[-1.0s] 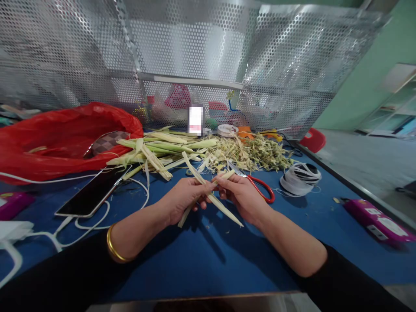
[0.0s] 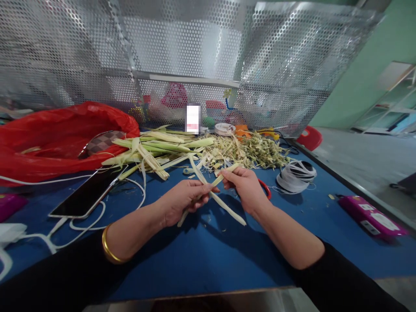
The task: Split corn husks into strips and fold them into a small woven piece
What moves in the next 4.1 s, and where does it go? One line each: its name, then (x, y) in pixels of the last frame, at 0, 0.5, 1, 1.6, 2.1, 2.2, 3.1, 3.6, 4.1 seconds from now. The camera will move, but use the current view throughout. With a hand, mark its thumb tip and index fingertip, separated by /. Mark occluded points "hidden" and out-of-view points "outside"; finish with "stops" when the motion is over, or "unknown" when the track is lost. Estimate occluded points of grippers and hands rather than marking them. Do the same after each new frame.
woven corn husk strips: (210, 188) (214, 197) (217, 203) (206, 175) (205, 177) (205, 177) (207, 178) (205, 176) (209, 182)
left hand: (215, 184)/(217, 195) (222, 195)/(213, 207) (224, 202)/(216, 215) (212, 177)/(211, 176) (210, 180)/(207, 174) (209, 179)/(207, 175) (214, 178)/(207, 186) (207, 169)/(207, 178) (214, 182)/(214, 185)
right hand: (221, 170)/(220, 174) (210, 183)/(211, 190) (215, 180)/(219, 186) (205, 189)/(206, 196) (206, 192)/(212, 203) (206, 192)/(211, 203) (217, 190)/(217, 201) (215, 185)/(218, 196) (215, 174)/(215, 186)

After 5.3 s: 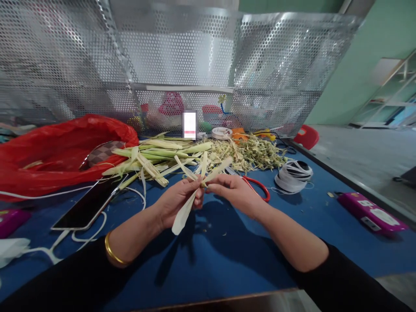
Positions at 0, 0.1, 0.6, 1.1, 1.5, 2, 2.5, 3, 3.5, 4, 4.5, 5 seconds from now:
woven corn husk strips: (202, 182) (203, 182) (203, 183) (199, 181) (202, 186) (203, 185) (202, 187) (203, 184) (208, 195) (205, 187) (205, 191) (201, 186)
left hand: (207, 179)/(204, 188) (206, 179)/(204, 187) (204, 182)/(204, 183) (201, 177)/(208, 179) (206, 186)/(208, 185) (207, 180)/(206, 186) (208, 185)/(206, 185) (205, 179)/(206, 184) (214, 191)/(212, 193) (213, 190)/(209, 189) (212, 194)/(209, 189) (207, 187)/(207, 183)

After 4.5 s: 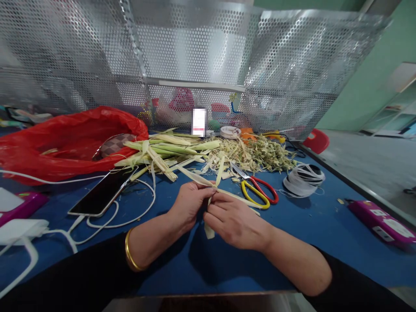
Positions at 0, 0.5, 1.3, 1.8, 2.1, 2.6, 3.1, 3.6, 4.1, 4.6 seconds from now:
woven corn husk strips: (214, 187) (211, 182) (218, 189) (212, 185) (211, 182) (212, 181) (216, 181) (221, 177) (222, 176) (214, 182)
left hand: (222, 191)/(218, 186) (216, 184)/(216, 180) (220, 187)/(221, 190) (215, 182)/(214, 182) (213, 179)/(213, 180) (213, 180)/(214, 178) (218, 180)/(218, 180) (204, 168)/(202, 171) (201, 165)/(204, 163) (218, 177)/(220, 183)
right hand: (206, 219)/(211, 226) (219, 195)/(212, 193) (225, 176)/(228, 188) (222, 191)/(224, 199) (224, 186)/(226, 195) (222, 182)/(222, 185) (224, 180)/(223, 185) (228, 177)/(226, 183) (233, 175)/(227, 180) (226, 178)/(223, 182)

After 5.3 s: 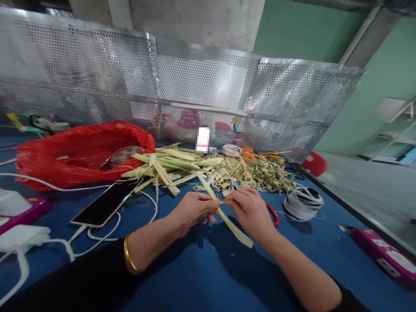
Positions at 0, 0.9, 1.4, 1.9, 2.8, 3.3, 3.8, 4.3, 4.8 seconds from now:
woven corn husk strips: (218, 205) (220, 206) (218, 205) (216, 205) (216, 198) (218, 200) (221, 201) (214, 196) (212, 199)
left hand: (224, 201)/(220, 210) (220, 205)/(221, 213) (223, 204)/(222, 209) (222, 195)/(217, 211) (223, 200)/(222, 200) (227, 204)/(224, 200) (227, 204)/(226, 200) (219, 195)/(216, 193) (220, 200)/(216, 199)
right hand: (227, 199)/(227, 205) (229, 207)/(228, 212) (223, 211)/(222, 217) (220, 215)/(217, 221) (223, 208)/(217, 208) (212, 223)/(208, 224) (227, 196)/(227, 201) (225, 195)/(226, 202) (219, 211)/(214, 212)

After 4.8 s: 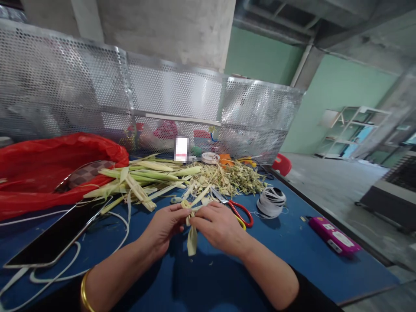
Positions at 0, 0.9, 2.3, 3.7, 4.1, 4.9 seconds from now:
woven corn husk strips: (190, 211) (199, 218) (195, 209) (199, 210) (199, 212) (205, 222)
left hand: (197, 211)/(194, 210) (206, 222)/(205, 227) (200, 212)/(201, 212) (201, 215)/(199, 216) (201, 215)/(199, 215) (201, 226)/(205, 230)
right hand: (196, 223)/(191, 225) (204, 208)/(206, 216) (206, 206)/(206, 207) (209, 201)/(206, 203) (204, 214)/(207, 221) (202, 212)/(206, 219)

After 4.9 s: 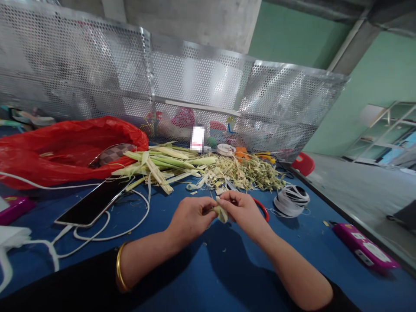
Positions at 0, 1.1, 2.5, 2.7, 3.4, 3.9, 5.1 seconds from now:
woven corn husk strips: (220, 210) (220, 218) (218, 213) (218, 214) (206, 195) (205, 197) (205, 192)
left hand: (215, 213)/(219, 217) (229, 228)/(226, 234) (222, 219)/(220, 226) (220, 225)/(221, 231) (216, 194)/(210, 201) (219, 200)/(212, 206) (212, 187)/(210, 191)
right hand: (217, 199)/(220, 206) (224, 193)/(225, 198) (217, 199)/(218, 204) (215, 202)/(218, 210) (214, 200)/(221, 208) (204, 219)/(199, 218) (218, 202)/(220, 195)

